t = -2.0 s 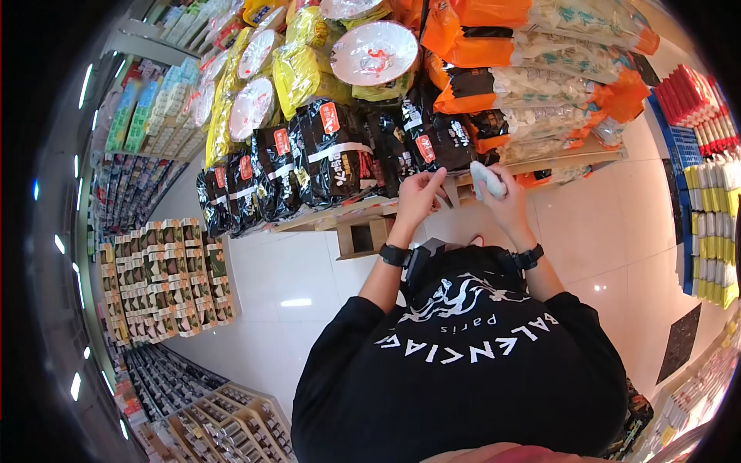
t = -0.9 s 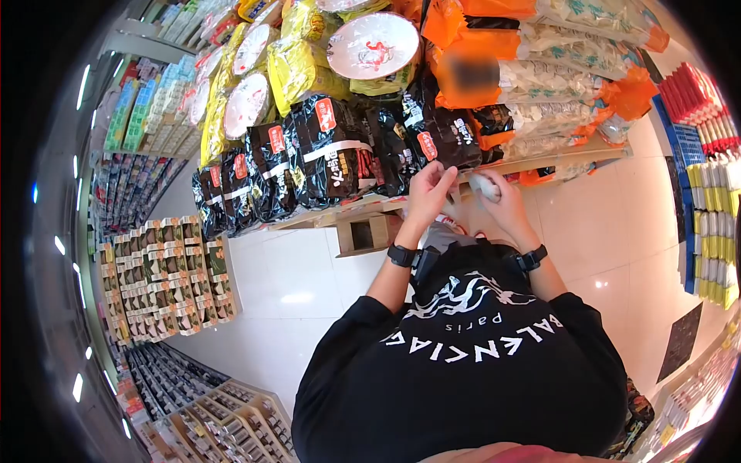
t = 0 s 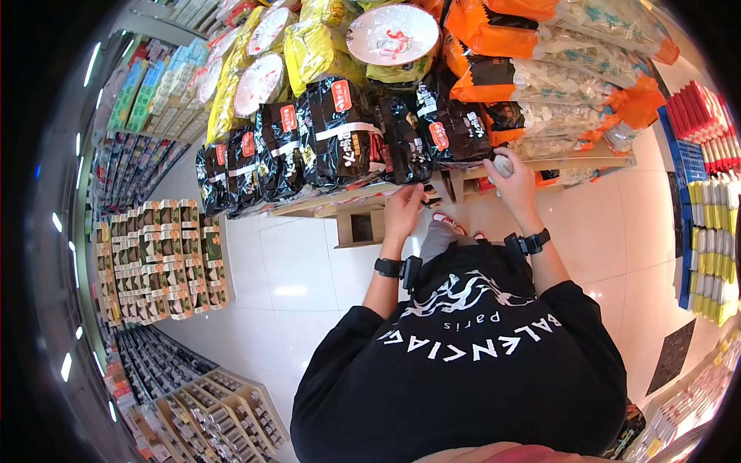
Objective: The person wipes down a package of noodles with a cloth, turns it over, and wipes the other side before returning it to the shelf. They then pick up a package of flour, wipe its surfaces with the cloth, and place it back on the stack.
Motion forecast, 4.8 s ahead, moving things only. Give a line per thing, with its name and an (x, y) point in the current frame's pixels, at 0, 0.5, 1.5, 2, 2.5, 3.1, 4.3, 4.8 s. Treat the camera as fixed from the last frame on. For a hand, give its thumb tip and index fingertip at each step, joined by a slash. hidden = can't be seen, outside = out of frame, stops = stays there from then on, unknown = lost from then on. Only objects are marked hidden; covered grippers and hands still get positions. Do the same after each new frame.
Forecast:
white cleaning cloth: (502, 166) (496, 165) (486, 159) (492, 182) (495, 194) (498, 208) (536, 196) (477, 200)
black instant noodle multipack: (455, 125) (455, 125) (452, 127) (456, 139) (458, 147) (460, 155) (471, 176) (456, 164)
left hand: (421, 186)/(424, 191) (420, 184)/(425, 192) (430, 183)/(425, 178) (433, 183)/(426, 177) (435, 182)/(429, 193) (468, 169)/(447, 182) (452, 170)/(463, 173) (443, 181)/(446, 193)
right hand: (488, 162)/(498, 154) (479, 163)/(492, 148) (477, 160)/(485, 155) (481, 182)/(490, 178) (483, 194)/(492, 190) (489, 207)/(496, 201) (549, 191)/(544, 183) (480, 226)/(470, 194)

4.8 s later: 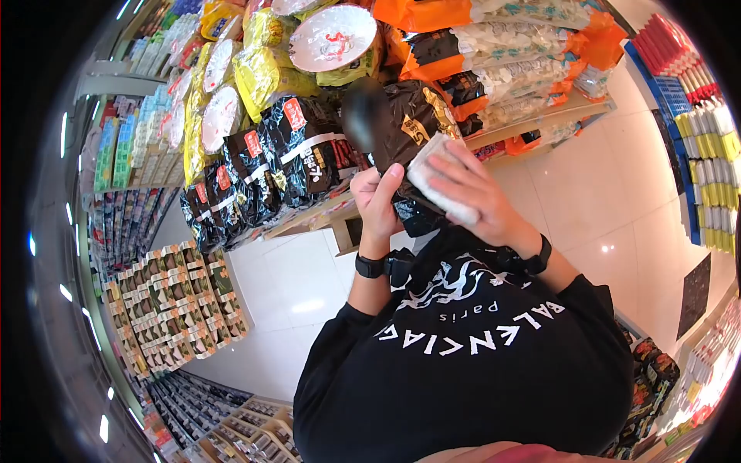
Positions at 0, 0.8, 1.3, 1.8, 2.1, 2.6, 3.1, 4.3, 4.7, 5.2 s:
white cleaning cloth: (440, 179) (453, 177) (491, 126) (501, 127) (509, 127) (523, 128) (535, 134) (454, 210) (475, 133) (438, 149)
black instant noodle multipack: (415, 148) (395, 151) (437, 190) (461, 176) (464, 168) (464, 162) (472, 166) (423, 177) (426, 194) (409, 203)
left hand: (399, 169)/(406, 180) (378, 170)/(394, 172) (402, 217)/(402, 222) (408, 177)/(419, 180) (413, 163)/(416, 156) (396, 167)/(394, 165) (403, 187)/(402, 185) (394, 151)/(377, 157) (368, 162)/(361, 157) (367, 184)/(355, 183)
right hand: (450, 206)/(431, 176) (462, 211)/(444, 180) (492, 133)/(480, 119) (517, 142)/(484, 131) (527, 143)/(500, 129) (524, 136)/(518, 114) (534, 146)/(527, 123) (472, 245)/(443, 238) (481, 142)/(465, 120) (450, 169)/(429, 141)

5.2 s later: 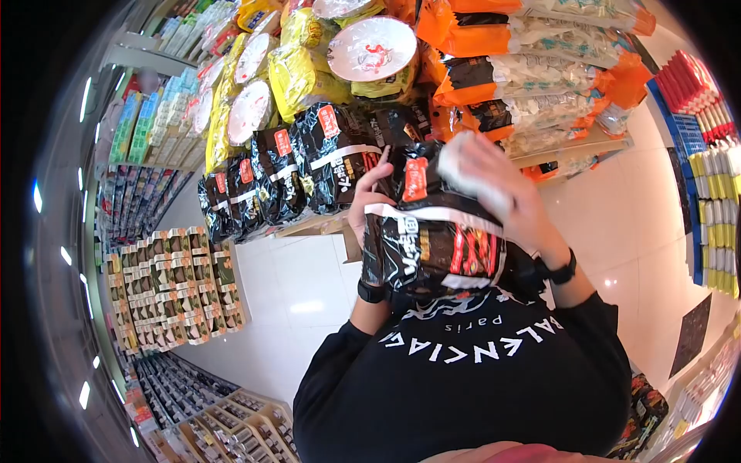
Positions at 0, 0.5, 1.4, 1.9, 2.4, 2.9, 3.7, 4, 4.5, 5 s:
white cleaning cloth: (469, 176) (484, 168) (506, 201) (516, 216) (512, 232) (508, 216) (504, 194) (497, 185) (494, 186) (488, 198)
black instant noodle multipack: (433, 222) (454, 235) (473, 213) (476, 191) (461, 172) (458, 164) (462, 161) (457, 154) (456, 150) (453, 148)
left hand: (396, 199)/(383, 197) (419, 231)/(419, 222) (460, 186)/(454, 191) (451, 173)/(436, 187) (435, 149)/(433, 170) (424, 145)/(425, 163) (442, 147)/(441, 167) (440, 136)/(436, 154) (449, 135)/(437, 140) (443, 127)/(433, 106)
right hand: (477, 196)/(462, 167) (478, 171)/(463, 170) (497, 240)/(483, 209) (524, 188)/(507, 179) (500, 192)/(480, 213) (494, 215)/(498, 177) (496, 212)/(493, 165) (487, 200)/(490, 154) (486, 195)/(491, 156) (482, 191)/(488, 155)

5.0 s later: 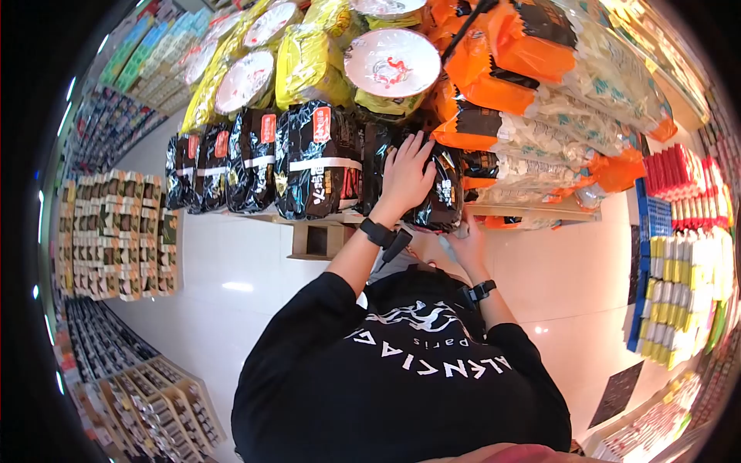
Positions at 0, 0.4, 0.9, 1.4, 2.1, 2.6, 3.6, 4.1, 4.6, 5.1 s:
white cleaning cloth: (452, 241) (450, 236) (442, 225) (445, 221) (496, 290) (511, 347) (584, 361) (648, 293) (671, 234) (661, 189)
black instant noodle multipack: (433, 185) (427, 177) (422, 169) (425, 163) (428, 182) stops
left hand: (432, 164)/(430, 140) (427, 210)/(420, 175) (403, 200)/(421, 171) (409, 204)/(418, 170) (413, 234)/(422, 215) (434, 257)/(438, 242) (624, 329)/(634, 323) (654, 243)/(656, 237) (653, 201)/(651, 192) (630, 206)/(620, 205)
right hand: (448, 233)/(464, 200) (448, 223)/(462, 194) (444, 215)/(462, 191) (443, 212)/(463, 190) (506, 278)/(514, 279) (528, 339)/(535, 341) (587, 360)/(594, 355) (652, 291)/(655, 286) (673, 230)/(674, 224) (662, 186)/(659, 178)

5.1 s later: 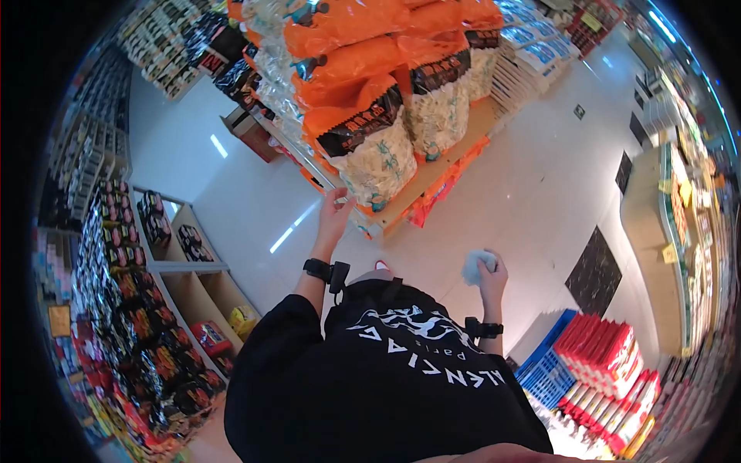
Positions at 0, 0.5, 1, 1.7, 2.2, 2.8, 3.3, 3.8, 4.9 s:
white cleaning cloth: (477, 266) (479, 215) (434, 147) (477, 146) (481, 146) (471, 148) (473, 138) (475, 101) (413, 197)
orange and clear bag of wide noodles: (366, 145) (366, 145) (371, 141) (416, 164) (420, 164) (416, 160) (408, 123) (426, 121) (357, 162)
left hand: (354, 200)/(348, 193) (315, 220)/(308, 215) (338, 124)/(316, 120) (401, 198)/(389, 184) (394, 200)/(387, 193) (406, 196)/(387, 181) (386, 137)/(378, 146) (398, 120)/(400, 129) (341, 194)/(327, 185)
right hand: (481, 262)/(486, 251) (481, 208)/(483, 198) (434, 149)/(426, 138) (461, 130)/(457, 112) (470, 132)/(469, 127) (462, 130)/(461, 127) (474, 128)/(466, 122) (471, 108)/(474, 85) (421, 198)/(410, 201)

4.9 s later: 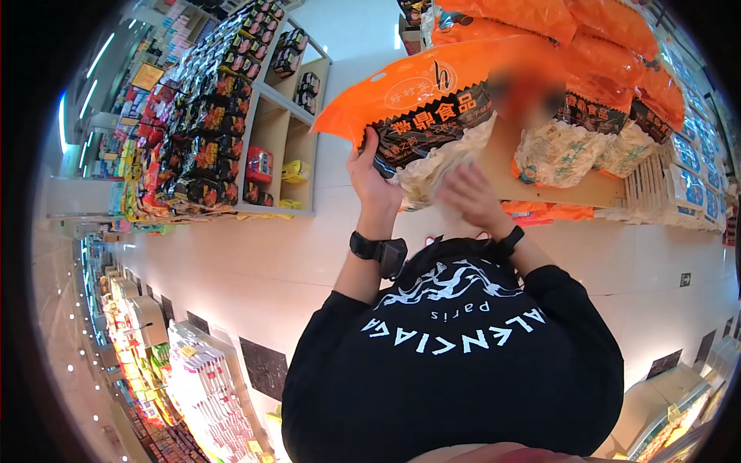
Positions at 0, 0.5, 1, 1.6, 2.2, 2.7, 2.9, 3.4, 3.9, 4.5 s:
white cleaning cloth: (449, 185) (400, 209) (409, 192) hidden hidden (436, 142) (417, 165) (390, 91) (399, 94) hidden
orange and clear bag of wide noodles: (431, 122) (361, 120) (329, 133) (330, 132) (328, 125) hidden hidden hidden (357, 175) (464, 180)
left hand: (368, 130)/(369, 117) (302, 154)/(315, 133) (265, 179)/(277, 148) (280, 176)/(278, 166) (319, 176)/(324, 156) unknown
right hand: (458, 192)/(442, 185) (411, 220)/(393, 229) (403, 166)/(385, 168) (436, 143)/(411, 148) (459, 147)/(445, 135) (435, 161)/(433, 128) (413, 183)/(394, 152) (392, 132)/(363, 87) (415, 125)/(384, 89) (472, 175)/(450, 176)

